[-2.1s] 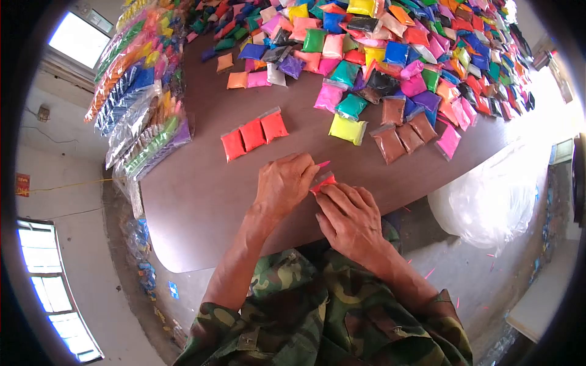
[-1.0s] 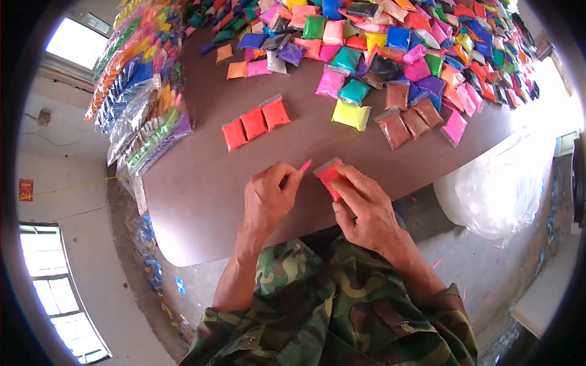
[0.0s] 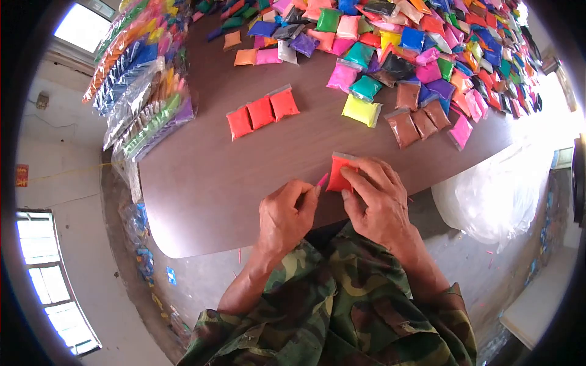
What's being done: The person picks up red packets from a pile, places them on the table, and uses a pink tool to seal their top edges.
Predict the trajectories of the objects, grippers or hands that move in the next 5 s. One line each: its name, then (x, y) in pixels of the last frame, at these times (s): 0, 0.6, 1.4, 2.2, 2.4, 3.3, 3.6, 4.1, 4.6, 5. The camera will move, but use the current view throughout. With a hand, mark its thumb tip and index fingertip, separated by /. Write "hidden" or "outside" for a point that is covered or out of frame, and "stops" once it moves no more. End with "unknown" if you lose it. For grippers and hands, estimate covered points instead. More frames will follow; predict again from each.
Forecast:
pink plastic tool: (322, 181) hidden hidden (204, 168) stops
red packet: (342, 173) (338, 175) (337, 176) (306, 161) (247, 127) (235, 123) stops
red packet: (370, 39) (370, 39) (370, 39) (370, 39) (370, 39) (370, 39) (370, 39) (367, 39) (380, 28) (362, 124)
left hand: (315, 189)/(309, 192) (323, 194)/(317, 199) (320, 173)/(314, 173) (204, 176)/(203, 179) (202, 174)/(201, 177) stops
right hand: (349, 190)/(346, 174) (344, 195)/(343, 174) (345, 196)/(343, 177) (309, 181)/(302, 161) (250, 144)/(237, 125) (234, 139)/(224, 116) (293, 91)/(291, 82) (377, 49)/(372, 37) (389, 29)/(393, 20) (375, 124)/(374, 133)

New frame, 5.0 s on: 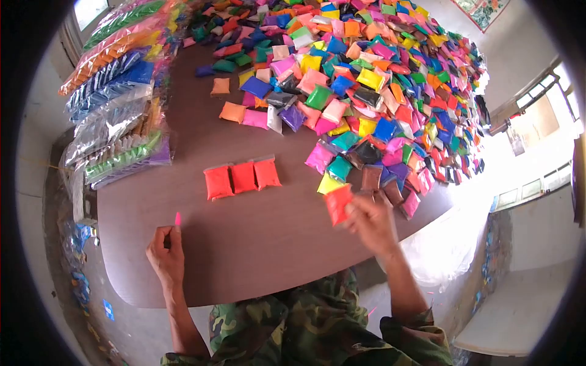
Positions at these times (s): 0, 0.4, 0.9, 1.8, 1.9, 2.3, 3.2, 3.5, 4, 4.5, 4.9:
red packet: (339, 204) (319, 244) (319, 240) (312, 232) (315, 236) (314, 233) (318, 227) (318, 228) (318, 225) (317, 229) (305, 247)
right hand: (349, 204)/(347, 210) (327, 240)/(329, 226) (307, 268)/(316, 238) (296, 258)/(311, 222) (299, 270)/(313, 234) (301, 264)/(314, 229) (310, 260)/(320, 230) (313, 258)/(322, 230) (311, 253)/(320, 227) (307, 255)/(317, 227) (301, 268)/(300, 251)

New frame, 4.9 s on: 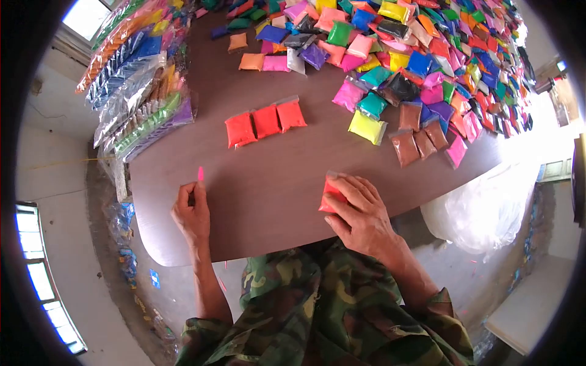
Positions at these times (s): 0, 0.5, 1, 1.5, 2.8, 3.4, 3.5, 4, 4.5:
pink plastic tool: (201, 175) (330, 190) (349, 183) (344, 171) (331, 196) (324, 191) (330, 208) (319, 195) (308, 181)
left hand: (199, 184)/(199, 188) (319, 194)/(316, 191) (338, 184)/(333, 183) (333, 173)/(328, 172) (323, 199)/(318, 198) (317, 198)/(313, 196) (321, 207)/(318, 205) (337, 186)/(335, 186) (296, 186)/(293, 184)
right hand: (329, 218)/(327, 198) (340, 216)/(338, 204) (340, 214)/(338, 202) (343, 213)/(340, 203) (343, 215)/(339, 205) (341, 214)/(340, 209) (342, 214)/(341, 209) (342, 214)/(340, 211) (341, 207)/(341, 202)

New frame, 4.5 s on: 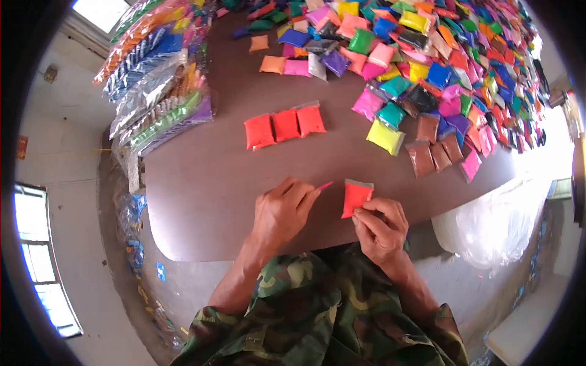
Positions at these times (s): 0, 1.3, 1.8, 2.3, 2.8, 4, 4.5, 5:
pink plastic tool: (324, 187) (274, 189) (277, 191) (277, 192) (279, 194) (271, 186) stops
red packet: (356, 199) (284, 122) stops
red packet: (428, 88) (428, 88) (428, 86) (423, 92) (422, 146) (375, 194) hidden hidden
left hand: (312, 191)/(309, 190) (268, 197)/(264, 197) (269, 199)/(265, 199) (273, 199)/(266, 199) (272, 201)/(267, 200) (266, 191)/(262, 193) stops
right hand: (355, 215)/(356, 210) (293, 137)/(287, 127) (435, 90)/(428, 80) (428, 89)/(429, 83) (429, 153)/(431, 143) (385, 208)/(389, 202) (406, 230)/(405, 228) (379, 207)/(383, 209)

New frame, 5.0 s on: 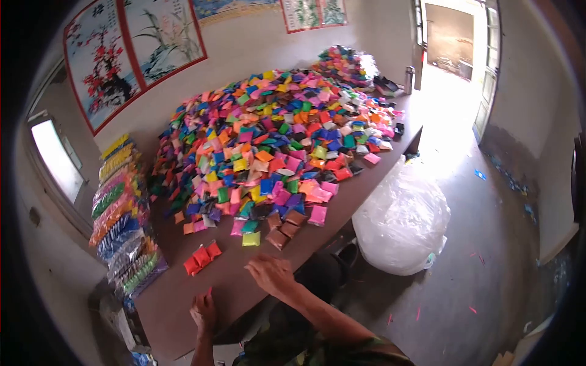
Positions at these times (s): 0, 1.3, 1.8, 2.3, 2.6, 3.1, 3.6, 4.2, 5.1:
pink plastic tool: (210, 291) (216, 286) (246, 271) (255, 273) (251, 268) (261, 262) (253, 262) (256, 274) (250, 272)
left hand: (208, 295)/(206, 297) (216, 292)/(213, 291) (245, 277)/(243, 276) (253, 281)/(251, 278) (248, 273)/(246, 271) (257, 265)/(255, 264) (249, 265)/(248, 264) (253, 278)/(251, 278) (248, 278)/(246, 279)
right hand: (248, 269)/(251, 269) (258, 290)/(251, 271) (261, 287)/(254, 271) (264, 286)/(257, 275) (264, 287)/(257, 276) (263, 287)/(257, 274) (262, 286)/(257, 274) (262, 283)/(260, 273) (263, 281)/(263, 275)

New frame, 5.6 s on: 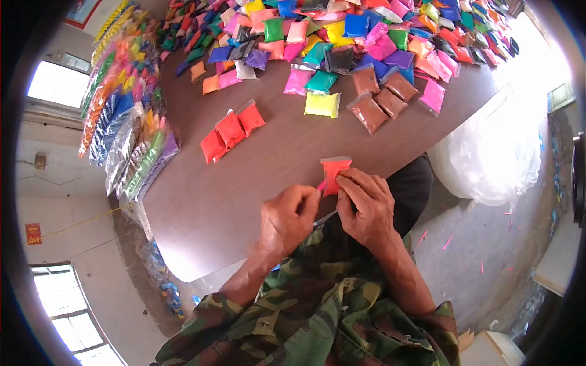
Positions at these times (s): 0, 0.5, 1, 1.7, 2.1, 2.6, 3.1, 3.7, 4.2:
pink plastic tool: (321, 187) (312, 189) (309, 184) (277, 182) (305, 172) (254, 208) stops
red packet: (335, 174) (329, 174) (328, 173) (324, 175) (324, 179) (320, 182) (313, 185) (321, 185) (320, 188)
left hand: (316, 194)/(311, 194) (309, 193)/(305, 193) (307, 187)/(301, 188) (269, 184)/(264, 188) (298, 174)/(294, 176) (296, 192)/(281, 173) (317, 196)/(314, 183) (321, 191)/(320, 179) (322, 198)/(317, 191)
right hand: (344, 190)/(341, 179) (338, 189)/(339, 179) (337, 186)/(337, 176) (335, 190)/(334, 179) (338, 194)/(335, 182) (334, 196)/(330, 187) (326, 195)/(328, 177) (326, 193)/(327, 187) (330, 190)/(327, 184)

